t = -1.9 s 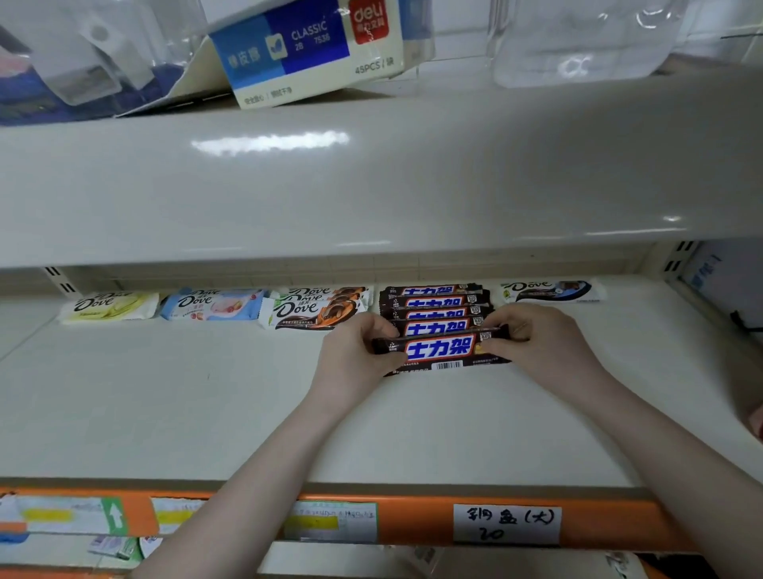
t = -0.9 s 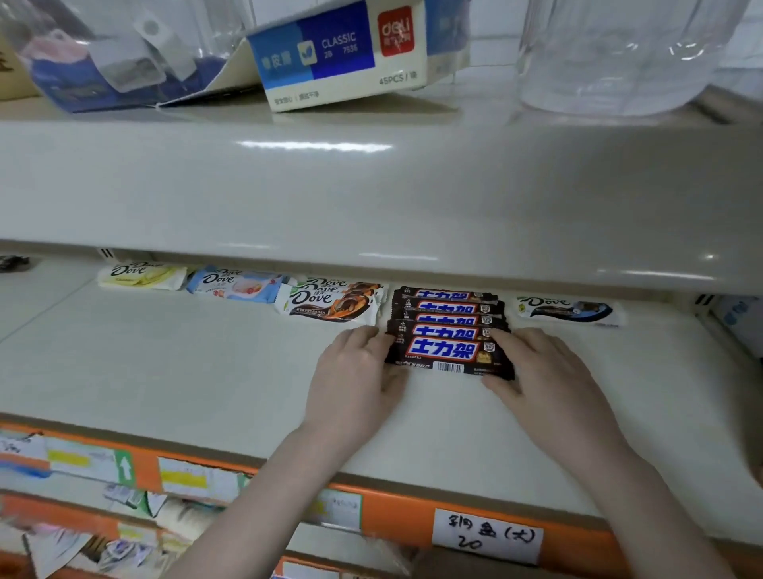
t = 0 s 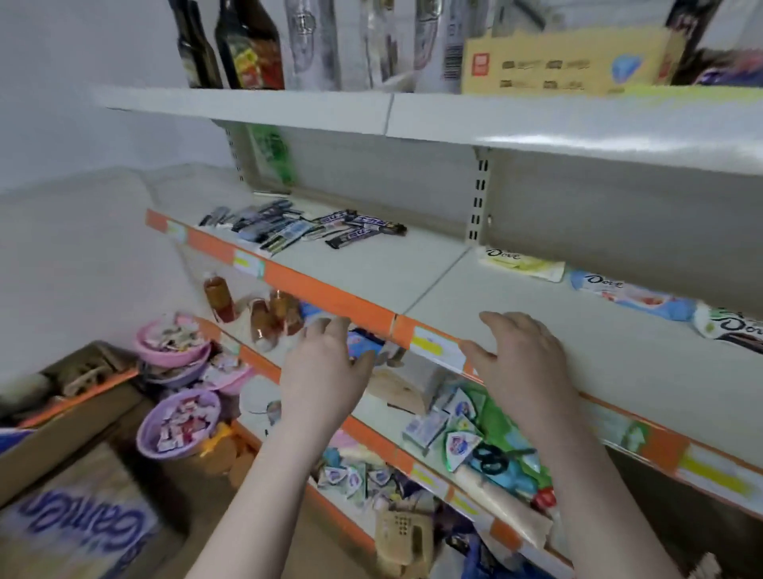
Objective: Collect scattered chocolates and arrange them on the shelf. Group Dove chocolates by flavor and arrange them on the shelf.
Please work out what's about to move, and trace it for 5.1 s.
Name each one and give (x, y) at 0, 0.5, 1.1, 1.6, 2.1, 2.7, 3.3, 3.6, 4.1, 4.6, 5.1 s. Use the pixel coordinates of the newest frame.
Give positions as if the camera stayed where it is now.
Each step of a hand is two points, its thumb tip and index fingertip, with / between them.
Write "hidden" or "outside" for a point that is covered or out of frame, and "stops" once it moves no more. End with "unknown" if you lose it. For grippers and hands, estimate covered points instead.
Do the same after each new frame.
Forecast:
white Dove bar with blue swirl: hidden (268, 228) (263, 210) (253, 216) (253, 217) (249, 203) (283, 214) (397, 267) (509, 295) (604, 308) outside
white Dove bar with orange swirl: hidden (237, 213) (237, 213) (242, 216) (236, 214) (208, 200) (251, 217) (346, 258) (462, 280) (536, 284) (735, 357)
white Dove bar with blue swirl: (215, 217) (215, 217) (215, 217) hidden hidden (205, 225) (241, 247) (332, 295) (427, 315) (502, 325) (715, 418)
left hand: (373, 341)/(344, 311) (259, 248)/(243, 235) (230, 209)/(211, 212) (244, 225)/(233, 210) (245, 226)/(233, 219) (221, 201)/(221, 200) (258, 224)/(266, 209) (355, 268)/(372, 245) (496, 289)/(494, 283) (569, 300)/(563, 291) outside
right hand: (464, 334)/(483, 308) (320, 248)/(338, 235) (256, 224)/(282, 228) (255, 227)/(278, 233) (257, 225)/(273, 227) (267, 213)/(272, 206) (302, 220)/(300, 227) (394, 293)/(424, 270) (500, 327)/(539, 280) (606, 347)/(623, 296) outside

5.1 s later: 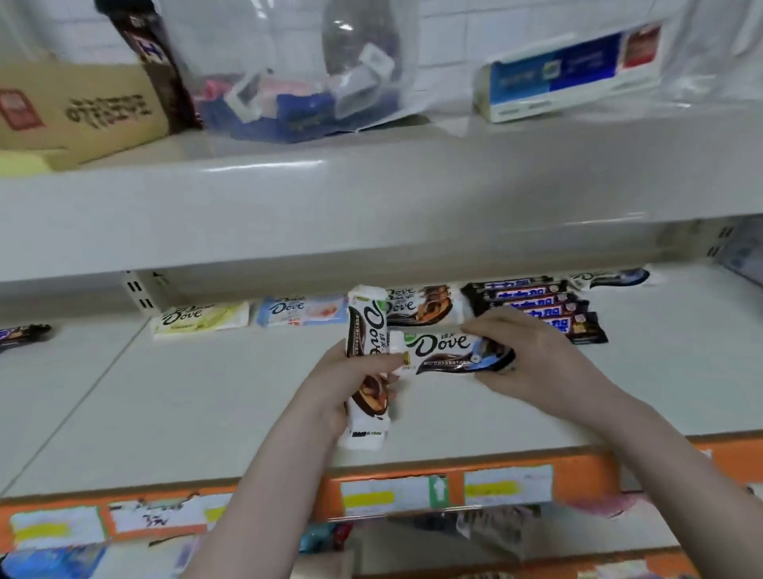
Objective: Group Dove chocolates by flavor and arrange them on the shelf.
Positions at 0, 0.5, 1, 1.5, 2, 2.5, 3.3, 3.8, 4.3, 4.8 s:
white Dove bar with blue swirl: (453, 352) (548, 330) (660, 299) (617, 284) (608, 285) (607, 286) (618, 284) stops
white Dove bar with orange swirl: (368, 362) (456, 345) (573, 328) (574, 331) (568, 325) (564, 323) (564, 319) (568, 326) (451, 346) (412, 330)
white Dove bar with blue swirl: (365, 436) (465, 413) (621, 382) (621, 386) (612, 378) (602, 374) (556, 318) (540, 347) (394, 385) (342, 358)
left hand: (403, 365)/(395, 354) (495, 341)/(486, 329) (607, 308)/(606, 307) (604, 312)/(606, 312) (599, 303)/(600, 304) (552, 272)/(584, 289) (585, 296)/(565, 298) (557, 309)/(537, 304) (414, 345)/(408, 344) (357, 329)/(358, 324)
right hand: (478, 370)/(460, 326) (596, 351)/(571, 314) (689, 303)/(661, 277) (653, 285)/(638, 280) (639, 290)/(624, 279) (640, 289)/(627, 282) (627, 305)/(603, 286) (601, 329)/(590, 308) (476, 368)/(452, 321) (442, 342)/(429, 314)

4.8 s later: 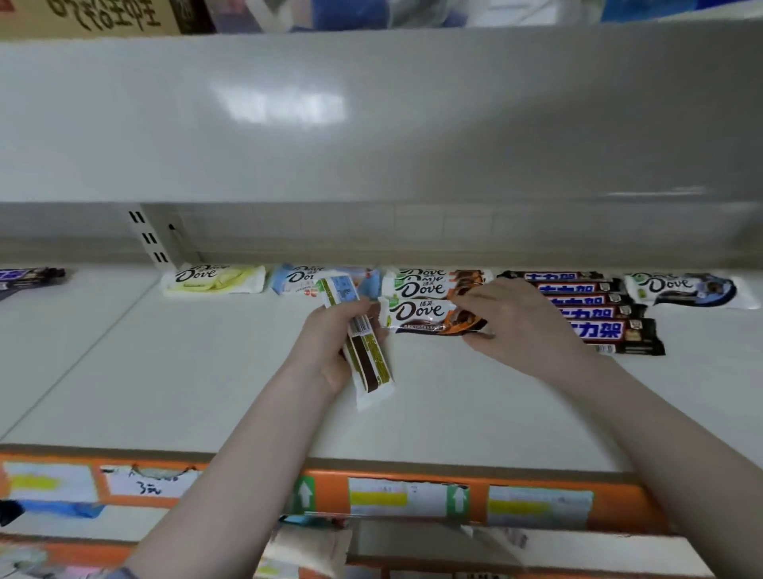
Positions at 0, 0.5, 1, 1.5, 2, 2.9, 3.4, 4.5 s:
white Dove bar with blue swirl: (358, 338) (363, 329) (348, 323) (337, 313) (441, 332) (748, 330) (708, 304) (744, 298)
left hand: (377, 308)/(379, 303) (384, 301)/(381, 294) (340, 273)/(360, 281) (306, 282)/(333, 281) (414, 331)/(401, 323) (712, 351)/(681, 301) (671, 313)/(653, 280) (673, 334)/(633, 302)
right hand: (469, 333)/(458, 300) (468, 318)/(457, 291) (461, 319)/(454, 292) (373, 363)/(363, 334) (504, 342)/(495, 307) outside/(755, 316) (738, 319)/(709, 286) (733, 339)/(723, 315)

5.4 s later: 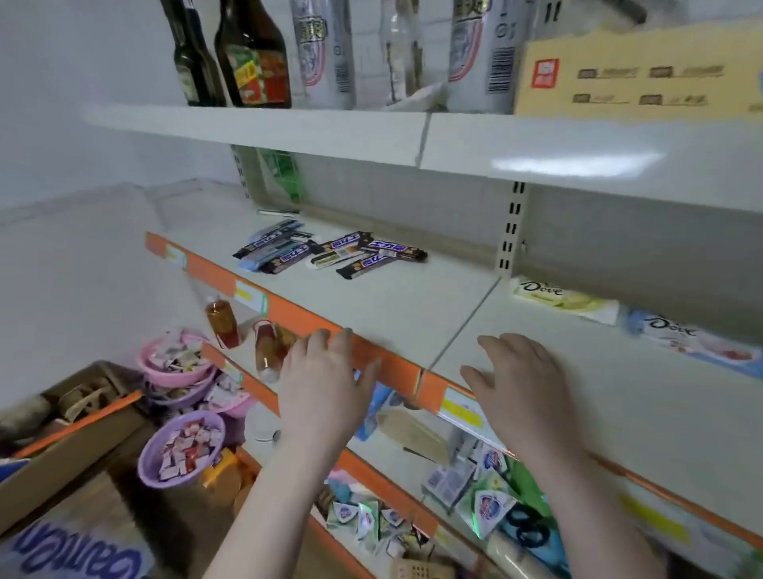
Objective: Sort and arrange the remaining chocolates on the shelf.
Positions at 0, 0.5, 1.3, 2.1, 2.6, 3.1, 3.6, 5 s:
white Dove bar with orange swirl: (337, 257) (337, 257) (336, 271) (328, 251) (336, 270) (340, 273) (348, 274) (593, 392)
brown Snickers bar: (290, 255) (290, 255) (288, 254) (291, 264) (286, 268) (285, 241) (277, 249) (510, 358)
light blue and pink Dove bar: (269, 254) (269, 254) (288, 252) (291, 267) (286, 272) (264, 270) (274, 253) (492, 349)
brown Snickers bar: (262, 244) (262, 244) (272, 231) (282, 244) (284, 256) (279, 230) (255, 230) (482, 313)
left hand: (380, 351)/(349, 320) (289, 255)/(265, 239) (288, 263)/(272, 241) (279, 270)/(277, 242) (277, 272)/(278, 255) (281, 257)/(273, 242) (284, 242)/(290, 246) (539, 360)/(539, 352)
right hand: (466, 361)/(478, 336) (340, 255)/(352, 248) (326, 255)/(333, 246) (317, 258)/(328, 243) (329, 273)/(345, 264) (330, 281)/(340, 276) (340, 280)/(341, 278) (613, 440)/(620, 379)

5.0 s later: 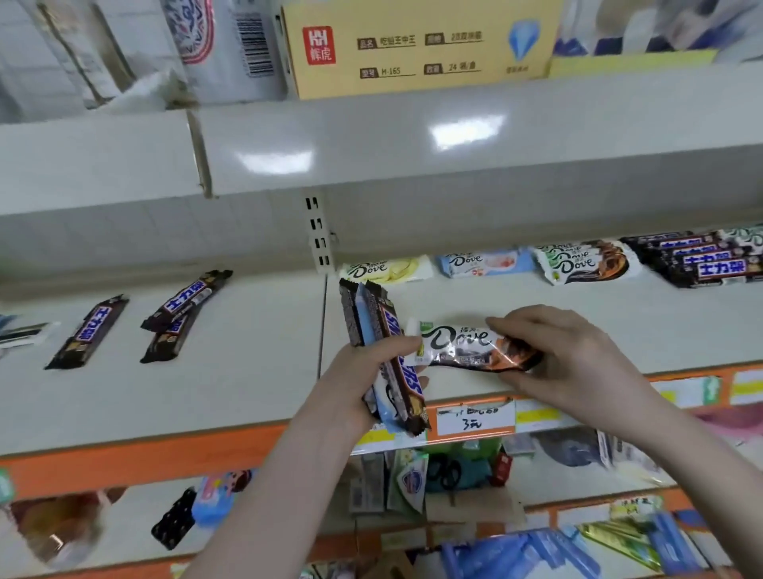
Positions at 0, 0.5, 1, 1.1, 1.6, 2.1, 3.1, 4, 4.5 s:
white Dove bar with orange swirl: (471, 346) (610, 312) (677, 273) (658, 272) (628, 272) (621, 271) (618, 271) (616, 272) (626, 272)
brown Snickers bar: (397, 356) (527, 324) (590, 290) (574, 288) (567, 278) stops
light blue and pink Dove bar: (376, 356) (501, 324) (561, 295) (548, 293) (543, 283) stops
brown Snickers bar: (354, 328) (481, 295) (541, 281) (529, 282) (528, 264) (530, 259) (525, 265) stops
left hand: (424, 344)/(416, 335) (549, 318)/(530, 305) (590, 286)/(585, 282) (577, 284)/(568, 280) (578, 277)/(563, 270) (572, 281)/(566, 274) (571, 276)/(562, 273) (571, 271)/(563, 271) (560, 258)/(558, 261)
right hand: (505, 378)/(487, 326) (634, 334)/(624, 292) (679, 290)/(667, 262) (662, 289)/(652, 262) (635, 288)/(622, 261) (630, 287)/(616, 263) (629, 289)/(617, 269) (618, 290)/(612, 263) (623, 297)/(617, 271)

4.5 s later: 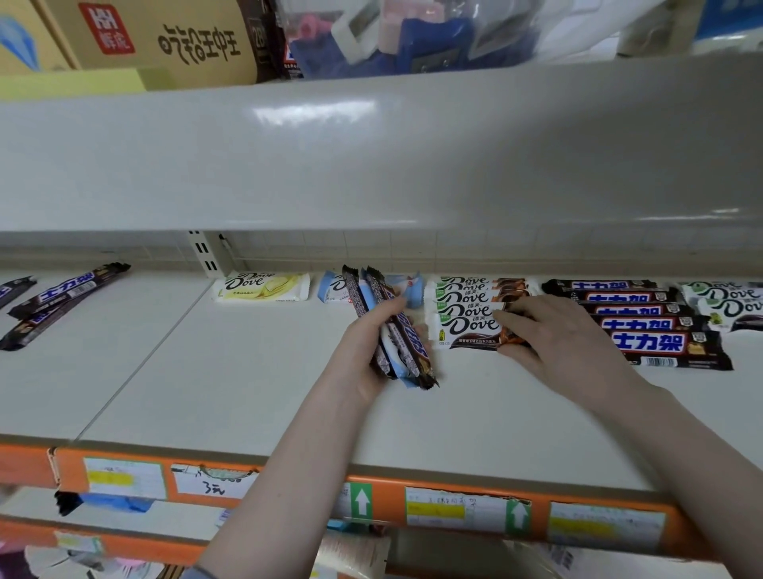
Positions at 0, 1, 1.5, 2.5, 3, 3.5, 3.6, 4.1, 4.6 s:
brown Snickers bar: (402, 327) (519, 365) (684, 384) (648, 364) stops
light blue and pink Dove bar: (386, 331) (440, 377) (589, 404) (583, 374) (576, 377) (605, 386) (615, 392) (443, 378) (277, 376)
brown Snickers bar: (362, 308) (399, 350) (549, 362) (550, 331) (544, 333) (561, 379) (562, 390) (344, 388) (206, 355)
left hand: (411, 302)/(415, 305) (473, 342)/(469, 340) (629, 386)/(613, 377) (610, 356)/(597, 346) (607, 336)/(595, 340) (601, 334)/(613, 332) (606, 344)/(609, 335) (401, 370)/(396, 355) (259, 334)/(260, 338)
right hand: (507, 358)/(508, 324) (597, 379)/(576, 370) (741, 420)/(721, 363) (700, 380)/(681, 340) (705, 377)/(687, 341) (730, 428)/(660, 375) (691, 450)/(635, 376) (493, 380)/(480, 367) (322, 367)/(314, 350)

